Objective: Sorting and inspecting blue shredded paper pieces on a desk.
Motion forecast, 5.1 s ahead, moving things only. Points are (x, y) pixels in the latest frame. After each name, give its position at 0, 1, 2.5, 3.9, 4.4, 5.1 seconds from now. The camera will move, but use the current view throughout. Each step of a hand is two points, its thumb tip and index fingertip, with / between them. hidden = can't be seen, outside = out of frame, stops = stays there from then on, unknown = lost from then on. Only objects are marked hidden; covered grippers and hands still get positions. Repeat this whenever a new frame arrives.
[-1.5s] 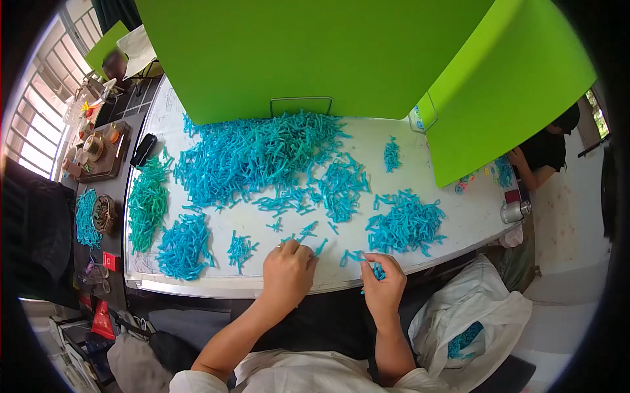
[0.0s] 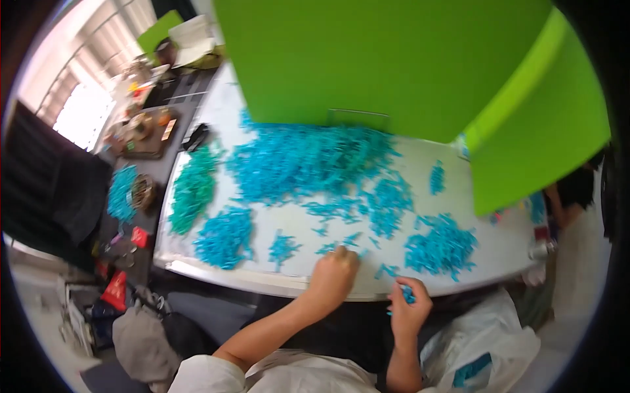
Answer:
handful of blue shredded pieces: (407, 295) (382, 302) (374, 309) stops
left hand: (352, 266)/(350, 263) (250, 191)/(249, 187) (359, 221)/(369, 221) (345, 228)/(348, 223) (363, 225)/(370, 222) (255, 200)/(262, 196)
right hand: (397, 285)/(398, 281) (370, 295)/(370, 290) (360, 302)/(357, 297) (358, 303)/(355, 299) (357, 303)/(354, 299) (362, 303)/(361, 299)

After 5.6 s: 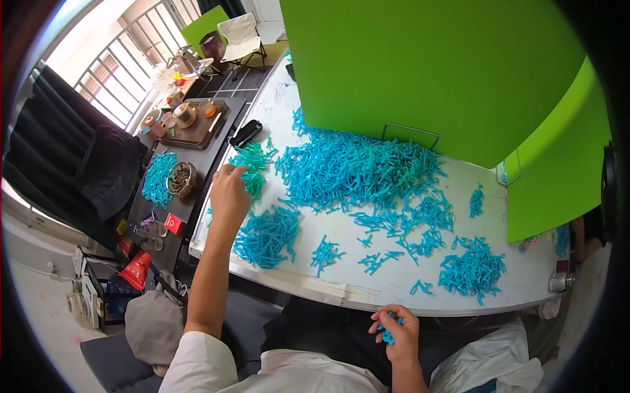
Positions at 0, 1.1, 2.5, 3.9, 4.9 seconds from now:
handful of blue shredded pieces: (389, 329) (378, 331) (400, 312) (417, 324) (422, 307)
left hand: (242, 183)/(247, 173) (366, 304)/(376, 303) (378, 291)/(380, 286) (394, 290)/(397, 286) (412, 257)/(410, 251)
right hand: (383, 314)/(380, 311) (383, 309)/(373, 308) (393, 301)/(392, 296) (430, 303)/(420, 301) (414, 302)/(415, 295)

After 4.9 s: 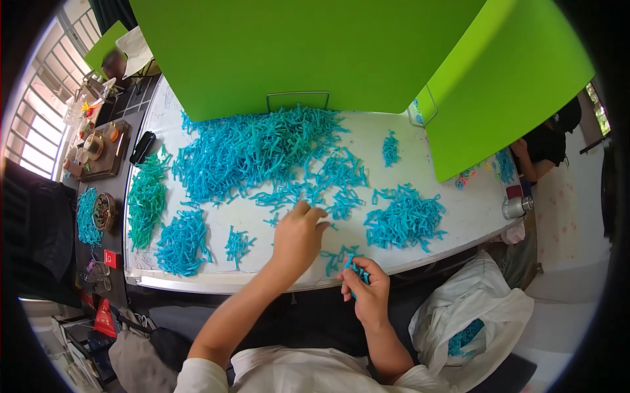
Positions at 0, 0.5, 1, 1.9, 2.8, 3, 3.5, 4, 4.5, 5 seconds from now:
handful of blue shredded pieces: (358, 274) (354, 273) (346, 278) (369, 268) (363, 283) (361, 280) (341, 281) (332, 291) (328, 293) (312, 300)
left hand: (329, 225)/(325, 220) (315, 244)/(314, 239) (320, 269)/(320, 261) (314, 209)/(316, 209) (327, 200)/(328, 198) (322, 200)/(322, 199) (289, 262)/(288, 262) (292, 264)/(294, 257) (297, 260)/(296, 263) (291, 277)/(296, 277)
right hand: (347, 271)/(347, 262) (347, 265)/(343, 258) (333, 274)/(331, 266) (357, 263)/(359, 258) (364, 277)/(356, 261) (360, 272)/(355, 257) (344, 266)/(336, 266) (338, 266)/(317, 276) (327, 280)/(313, 280) (306, 291)/(301, 289)

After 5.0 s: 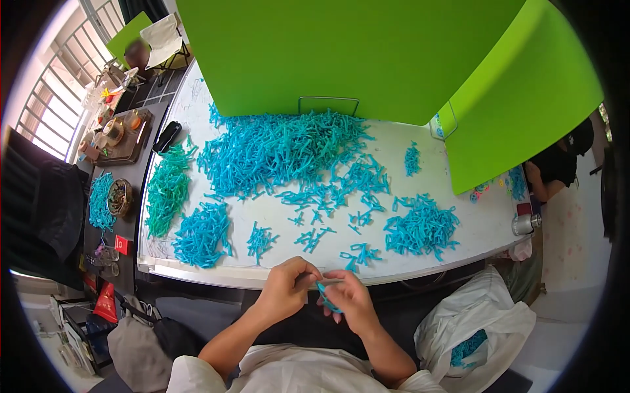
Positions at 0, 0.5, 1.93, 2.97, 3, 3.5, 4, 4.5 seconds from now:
handful of blue shredded pieces: (329, 299) (331, 292) (373, 291) (379, 281) (382, 277) (381, 276) (378, 276) (373, 277)
left hand: (311, 275)/(316, 275) (306, 265)/(305, 263) (341, 262)/(339, 255) (357, 269)/(354, 270) (358, 266)/(354, 266) (348, 208)/(346, 206) (360, 194)/(361, 191) (358, 200)/(361, 198)
right hand: (325, 289)/(318, 287) (330, 280)/(325, 273) (393, 267)/(371, 269) (364, 281)/(369, 272) (368, 280)/(373, 271) (383, 271)/(381, 264) (378, 271)/(376, 265) (371, 273)/(369, 266)

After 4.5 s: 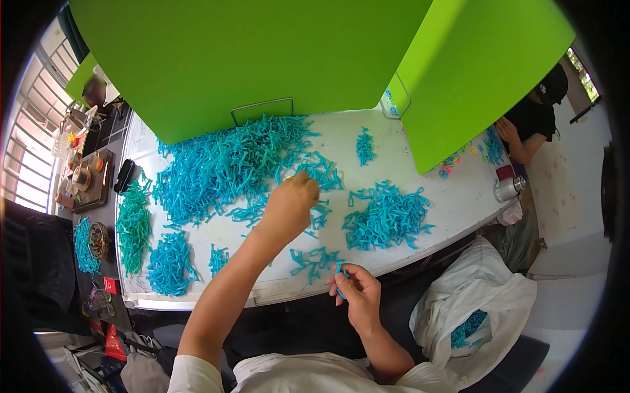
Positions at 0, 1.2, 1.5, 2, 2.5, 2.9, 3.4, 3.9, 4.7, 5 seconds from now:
handful of blue shredded pieces: (342, 280) (328, 294) (331, 300) (344, 290) (329, 291) (340, 277) hidden hidden hidden hidden
left hand: (312, 202)/(314, 199) (294, 284)/(292, 279) (303, 292)/(301, 288) (312, 282)/(310, 270) (325, 294)/(326, 284) (301, 218)/(302, 209) (301, 242)/(300, 237) (297, 272)/(295, 267) (302, 281)/(299, 278) (304, 276)/(301, 273)
right hand: (338, 276)/(336, 269) (314, 283)/(314, 276) (312, 297)/(310, 290) (362, 262)/(339, 268) (344, 275)/(321, 272) (344, 275)/(340, 270) (337, 270)/(336, 264) (321, 271)/(320, 264) (322, 278)/(321, 274) (325, 289)/(325, 279)

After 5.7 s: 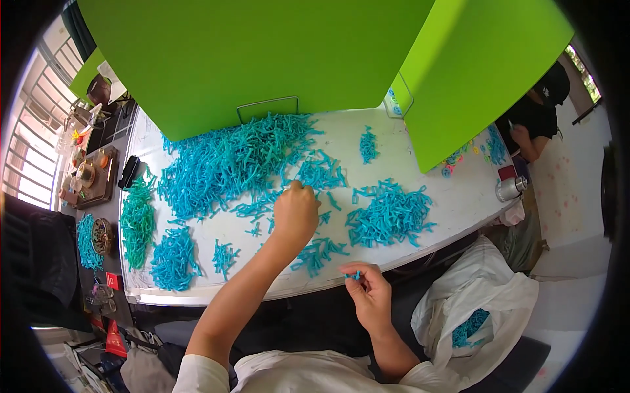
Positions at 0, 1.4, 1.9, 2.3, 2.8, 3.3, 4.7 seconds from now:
short teal shredded piece: hidden hidden (263, 278) (260, 293) (237, 310) (231, 305) (231, 303)
left hand: (314, 204)/(310, 199) (305, 279)/(300, 278) (216, 261)/(275, 249) (261, 299)/(264, 262) (245, 317)/(249, 292) (236, 311)/(245, 287) (222, 301)/(234, 291)
right hand: (345, 281)/(345, 271) (317, 285)/(318, 279) (350, 264)/(351, 259) (338, 265)/(339, 262) (306, 270)/(318, 243) (308, 261)/(311, 245) (434, 185)/(433, 191)

